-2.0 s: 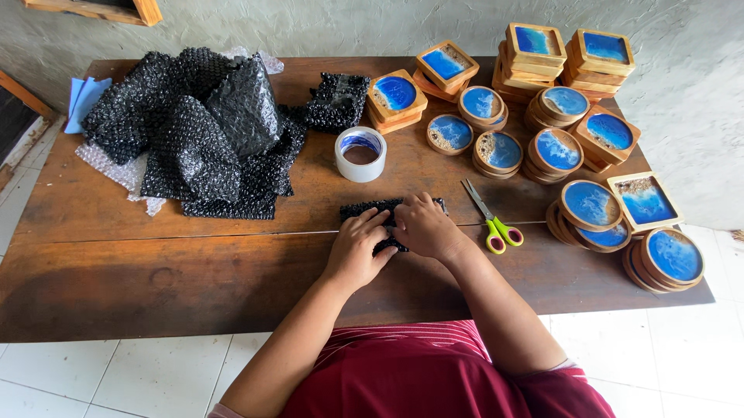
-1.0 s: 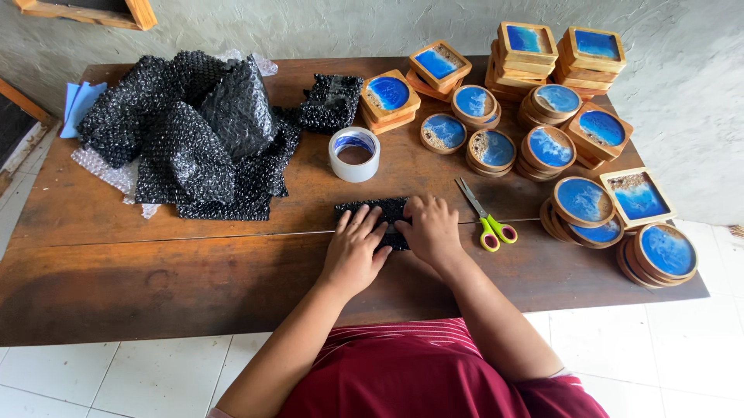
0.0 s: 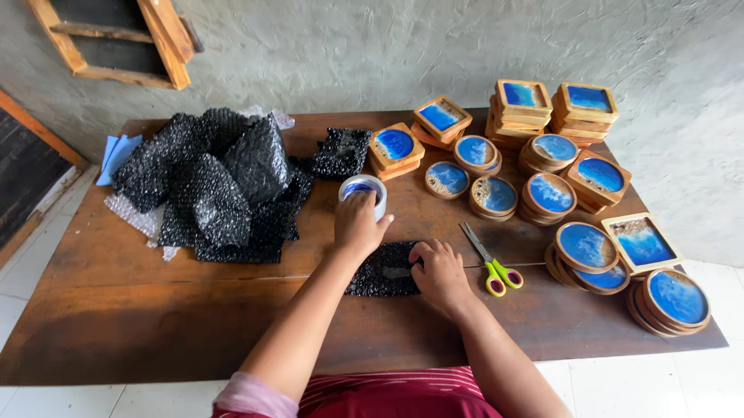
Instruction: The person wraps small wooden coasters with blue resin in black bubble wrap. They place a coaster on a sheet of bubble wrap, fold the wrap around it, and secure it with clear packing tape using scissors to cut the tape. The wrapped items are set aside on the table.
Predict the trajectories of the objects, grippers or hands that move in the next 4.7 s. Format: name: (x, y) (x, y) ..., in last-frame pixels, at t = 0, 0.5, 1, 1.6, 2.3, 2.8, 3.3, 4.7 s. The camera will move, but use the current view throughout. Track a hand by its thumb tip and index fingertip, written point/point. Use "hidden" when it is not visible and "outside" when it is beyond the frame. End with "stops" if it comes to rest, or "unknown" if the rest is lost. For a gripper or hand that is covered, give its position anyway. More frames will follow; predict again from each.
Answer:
roll of clear packing tape: (363, 195) (392, 239) (391, 262) (394, 264) (403, 304) (402, 312) (404, 321) (399, 327)
green-handled scissors: (492, 264) (492, 264) (492, 264) (492, 264) (492, 264) (492, 264) hidden (465, 306)
left hand: (387, 216)/(377, 200) (399, 259)/(392, 259) (393, 287)/(390, 278) (405, 280)/(397, 272) (408, 300)/(391, 265) (408, 301)/(416, 286) (411, 309)/(418, 278) (415, 324)/(422, 280)
right hand: (418, 267)/(415, 262) (426, 224)/(425, 211) (405, 236)/(409, 238) (403, 233)/(408, 236) (405, 261)/(411, 265) (405, 258)/(405, 265) (456, 239)/(442, 239) (485, 338)/(473, 313)

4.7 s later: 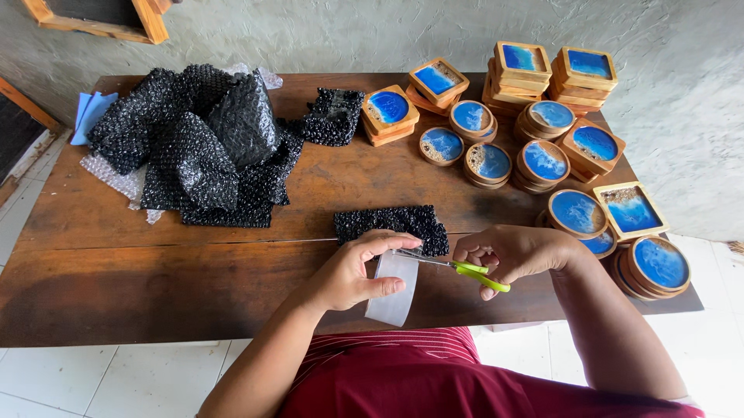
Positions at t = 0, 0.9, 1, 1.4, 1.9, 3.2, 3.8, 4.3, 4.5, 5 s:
roll of clear packing tape: (392, 288) (396, 294) (396, 295) (396, 297) (385, 330) (387, 263) (387, 175) stops
green-handled scissors: (458, 267) (458, 267) (458, 267) (456, 264) (456, 273) (492, 241) stops
cut strip of clear tape: hidden hidden hidden hidden (410, 252) (358, 178) (379, 174) (388, 183) (394, 197) (432, 201)
left hand: (408, 285)/(416, 243) (410, 295)/(417, 253) (409, 295)/(416, 251) (408, 297)/(416, 251) (408, 307)/(414, 254) (374, 221)/(359, 177) (379, 204)/(379, 177) (386, 213)/(387, 184) (383, 226)/(397, 199) (389, 246)/(402, 238)
right hand: (476, 299)/(464, 276) (477, 292)/(461, 277) (477, 291)/(461, 278) (473, 291)/(460, 278) (474, 311)/(463, 292) (409, 249)/(415, 240) (402, 171)/(419, 185) (393, 180)/(386, 177) (396, 194)/(396, 194) (446, 199)/(445, 202)

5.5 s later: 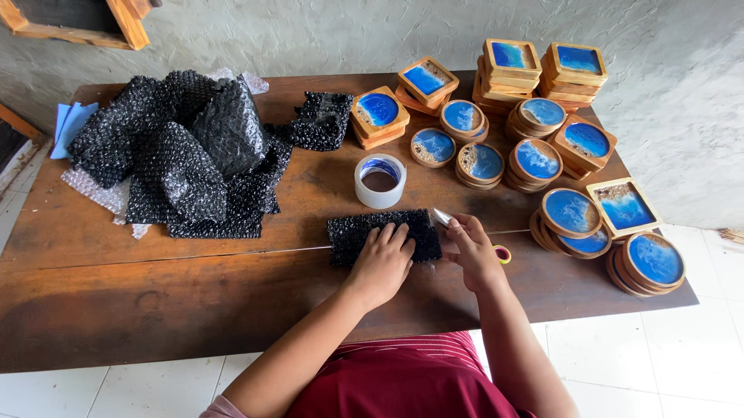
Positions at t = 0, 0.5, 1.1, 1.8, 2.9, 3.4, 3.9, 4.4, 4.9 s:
coaster in black bubble wrap: (382, 236) (375, 236) (370, 239) (375, 241) (367, 243) (369, 245) (360, 246) stops
cut strip of clear tape: (441, 216) (430, 207) (405, 215) (390, 227) (384, 214) (384, 219) hidden hidden hidden
left hand: (409, 263)/(413, 244) (410, 256)/(410, 239) (393, 246)/(397, 215) (384, 244)/(387, 235) (396, 259)/(389, 222) (387, 246)/(387, 224) (387, 249)/(382, 225) stops
right hand: (451, 221)/(450, 219) (439, 214)/(430, 212) (417, 219)/(412, 212) (403, 230)/(399, 220) (392, 212)/(389, 210) (396, 224)/(387, 221) (385, 238)/(374, 235) (387, 235)/(382, 235) (385, 233)/(380, 237)

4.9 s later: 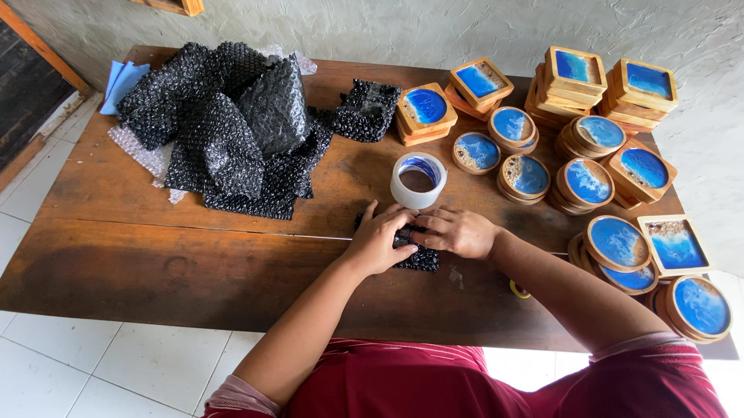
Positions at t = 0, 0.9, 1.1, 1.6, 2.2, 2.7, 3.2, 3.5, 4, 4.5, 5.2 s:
coaster in black bubble wrap: (400, 244) (404, 241) (403, 238) (407, 240) (395, 239) (408, 243) (414, 250) (414, 251) (420, 249) (418, 244) (414, 242)
left hand: (416, 249)/(413, 225) (416, 249)/(404, 238) (417, 247)/(408, 237) (401, 235)/(410, 228) (373, 244)/(385, 218) (391, 267)/(394, 248) (395, 282)/(390, 279) (367, 285)/(389, 278) (401, 264)/(402, 261) (408, 266)/(408, 255) (406, 258)/(401, 252)
right hand: (420, 235)/(415, 237) (449, 252)/(433, 239) (429, 261)/(418, 240) (425, 257)/(419, 233) (414, 256)/(405, 222) (428, 247)/(419, 234) (442, 286)/(428, 271) (434, 289)/(430, 277) (436, 280)/(442, 271) (445, 264)/(452, 265) (430, 253)/(440, 253)

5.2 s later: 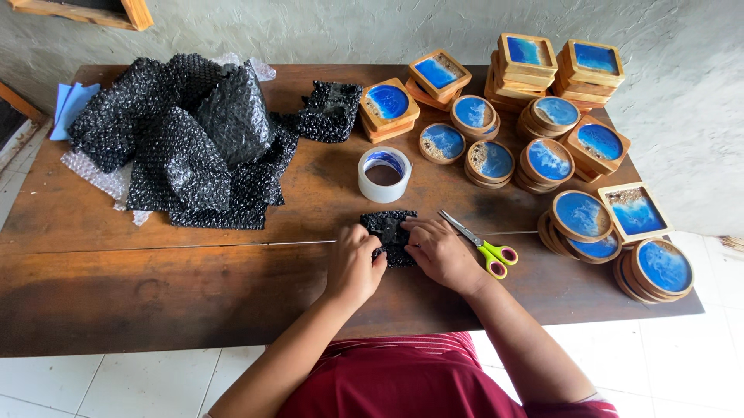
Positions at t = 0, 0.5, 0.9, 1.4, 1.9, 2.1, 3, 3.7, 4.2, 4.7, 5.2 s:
coaster in black bubble wrap: (389, 238) (392, 236) (396, 239) (401, 248) stops
roll of clear packing tape: (384, 174) (384, 174) (384, 174) (380, 170) (404, 184) (412, 203) (421, 222) (401, 203) (410, 173) (402, 162) (370, 161)
small scrap of clear tape: hidden hidden hidden hidden hidden hidden hidden (394, 162) (380, 174) hidden hidden
left hand: (382, 255)/(376, 249) (377, 247)/(380, 238) (381, 239)/(382, 237) (416, 166)/(415, 162) (403, 166)/(402, 166) (417, 180)/(415, 181) (413, 190)/(405, 147) (374, 171)/(351, 130) (366, 190)/(341, 142) (373, 193)/(366, 173) (388, 174)/(383, 182)
right hand: (404, 246)/(414, 246) (405, 246)/(407, 244) (427, 188)/(427, 184) (440, 192)/(444, 189) (427, 191)/(425, 172) (429, 196)/(434, 166) (437, 197)/(434, 196) (423, 194)/(430, 202) (435, 173)/(439, 180) (429, 162)/(428, 174) (398, 182)/(400, 183)

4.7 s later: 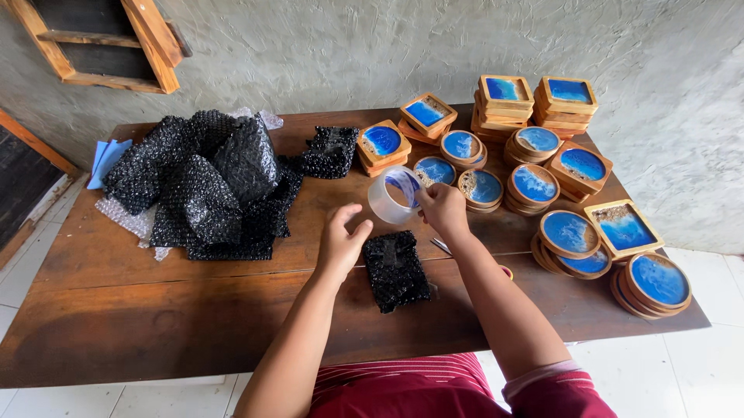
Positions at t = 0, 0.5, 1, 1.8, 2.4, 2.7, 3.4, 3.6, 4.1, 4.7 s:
roll of clear packing tape: (396, 195) (363, 194) (373, 198) (401, 186) (392, 198) (388, 204) (385, 209) (379, 211) (374, 217) (374, 243)
left hand: (369, 223)/(362, 206) (379, 204)/(375, 212) (373, 197)/(370, 206) (360, 208)/(363, 200) (366, 227)/(360, 203) (354, 224)/(353, 225) (384, 209)/(380, 189) (378, 209)/(378, 188) (377, 200)/(380, 202) (371, 213)/(371, 219)
right hand: (420, 194)/(420, 204) (391, 212)/(393, 213) (395, 220)/(394, 224) (426, 195)/(427, 198) (417, 201)/(418, 206) (414, 204)/(415, 208) (404, 208)/(406, 212) (396, 205)/(397, 209) (391, 200)/(390, 202) (400, 197)/(388, 210)

